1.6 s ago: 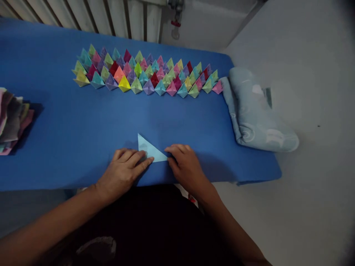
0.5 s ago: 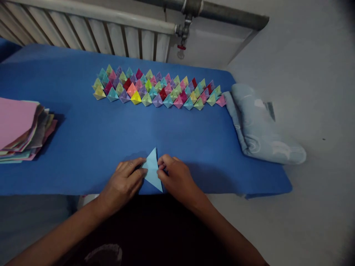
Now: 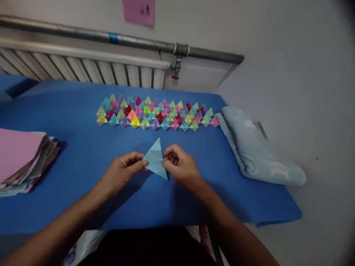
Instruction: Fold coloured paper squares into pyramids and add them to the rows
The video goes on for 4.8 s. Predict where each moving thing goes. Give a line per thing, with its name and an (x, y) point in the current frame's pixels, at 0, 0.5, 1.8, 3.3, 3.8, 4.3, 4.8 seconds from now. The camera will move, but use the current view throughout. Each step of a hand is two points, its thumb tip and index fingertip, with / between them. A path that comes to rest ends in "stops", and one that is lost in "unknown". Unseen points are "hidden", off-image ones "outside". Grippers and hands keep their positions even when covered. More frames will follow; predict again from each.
light blue folded paper: (156, 160) (161, 134) (165, 142) (162, 151) (159, 153) (157, 155) (154, 155)
left hand: (152, 162)/(148, 162) (155, 132)/(149, 139) (157, 139)/(150, 147) (157, 138)/(156, 147) (158, 140)/(154, 149) (158, 141)/(152, 148) (157, 142)/(152, 146)
right hand: (165, 161)/(165, 158) (179, 126)/(178, 128) (169, 139)/(172, 134) (166, 147)/(160, 149) (163, 151)/(157, 152) (162, 153)/(156, 157) (164, 153)/(159, 157)

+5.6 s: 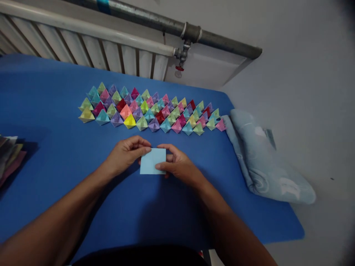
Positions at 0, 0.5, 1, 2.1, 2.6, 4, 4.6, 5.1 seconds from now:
left hand: (154, 150)/(150, 147) (148, 145)/(146, 142) (146, 161)/(153, 162) (145, 163)/(149, 164) (141, 167)/(143, 167) (142, 164)/(152, 162) (140, 163)/(149, 159) (141, 162)/(145, 162)
right hand: (156, 165)/(156, 148) (159, 162)/(153, 155) (162, 162)/(156, 162) (160, 164)/(155, 163) (159, 167)/(153, 167) (162, 160)/(161, 160) (156, 172)/(150, 166) (151, 168)/(147, 166)

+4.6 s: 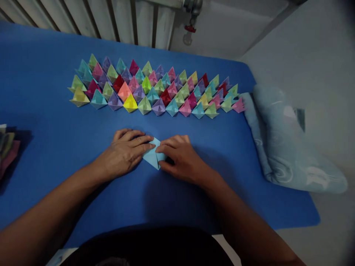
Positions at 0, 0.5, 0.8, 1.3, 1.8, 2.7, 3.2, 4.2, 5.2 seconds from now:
left hand: (144, 151)/(155, 147) (145, 150)/(150, 150) (143, 156)/(148, 153) (147, 152)/(146, 152) (147, 149)/(141, 150) (147, 149)/(151, 148) (136, 167)/(150, 156) (146, 155)/(142, 150) (158, 148)/(147, 150)
right hand: (162, 160)/(156, 154) (157, 156)/(152, 154) (156, 154)/(153, 153) (154, 150)/(153, 152) (155, 150)/(156, 151) (154, 144)/(151, 144) (153, 140)/(151, 140) (171, 135)/(168, 131) (159, 151)/(159, 150)

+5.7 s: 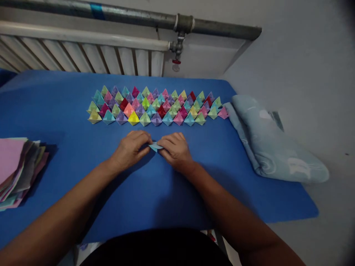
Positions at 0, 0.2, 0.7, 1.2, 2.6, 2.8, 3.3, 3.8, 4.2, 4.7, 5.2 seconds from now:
light blue folded paper: (155, 146) (153, 151) (154, 155) (156, 152) (157, 152) (156, 152) (152, 152) (153, 151) (154, 151) (157, 153) (158, 150)
left hand: (149, 144)/(151, 145) (148, 150)/(149, 152) (147, 159)/(150, 157) (149, 151)/(145, 155) (147, 159)/(156, 154) (147, 160)/(155, 154) (142, 167)/(152, 158) (148, 164)/(154, 157) (149, 163)/(155, 157) (153, 154)/(157, 150) (152, 151)/(153, 151)
right hand: (158, 146)/(156, 146) (156, 151)/(155, 153) (161, 159)/(159, 160) (162, 154)/(165, 158) (164, 155)/(166, 155) (158, 158)/(153, 148) (152, 163)/(149, 150) (153, 164)/(148, 151) (161, 166)/(156, 153) (175, 155)/(171, 152) (175, 154)/(172, 152)

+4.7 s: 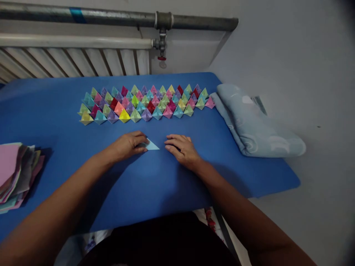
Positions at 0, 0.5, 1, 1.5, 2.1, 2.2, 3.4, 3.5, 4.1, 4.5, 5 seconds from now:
light blue folded paper: (150, 146) (150, 143) (156, 133) (151, 132) (148, 136) (147, 136) (148, 137) (148, 137) (149, 139) (151, 138) (146, 148)
left hand: (146, 147)/(149, 144) (144, 145)/(146, 145) (149, 139)/(152, 141) (143, 136)/(146, 138) (142, 133)/(145, 129) (141, 133)/(145, 129) (152, 141)/(150, 140) (152, 141)/(150, 142) (152, 143)/(150, 144) (155, 145)/(149, 149) (139, 141)/(137, 144)
right hand: (166, 145)/(162, 144) (166, 144)/(163, 143) (153, 137)/(153, 135) (151, 134)/(149, 137) (152, 133)/(147, 130) (152, 133)/(146, 130) (148, 130)/(150, 134) (148, 130)/(150, 135) (156, 120)/(155, 133) (152, 127)/(155, 134) (144, 136)/(147, 142)

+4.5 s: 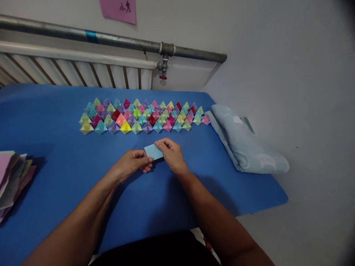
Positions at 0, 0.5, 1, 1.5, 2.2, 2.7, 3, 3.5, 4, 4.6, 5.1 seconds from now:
light blue folded paper: (154, 151) (148, 161) (140, 173) (140, 172) (141, 172) (141, 171) (141, 171) (141, 172) (142, 172) (141, 174) (140, 171)
left hand: (157, 159)/(150, 162) (142, 154)/(139, 157) (136, 173)/(142, 174) (135, 181)/(141, 176) (136, 177)/(138, 174) (135, 172)/(135, 172) (135, 169)/(134, 171) (136, 167)/(132, 170) (135, 177)/(145, 171) (141, 167)/(144, 167) (137, 171)/(136, 168)
right hand: (155, 141)/(157, 147) (146, 149)/(149, 155) (137, 162)/(138, 164) (148, 178)/(142, 175) (145, 175)/(143, 175) (146, 172)/(144, 170) (147, 170)/(146, 171) (146, 170)/(143, 169) (146, 170)/(144, 170) (152, 176)/(145, 170) (155, 172)/(150, 165)

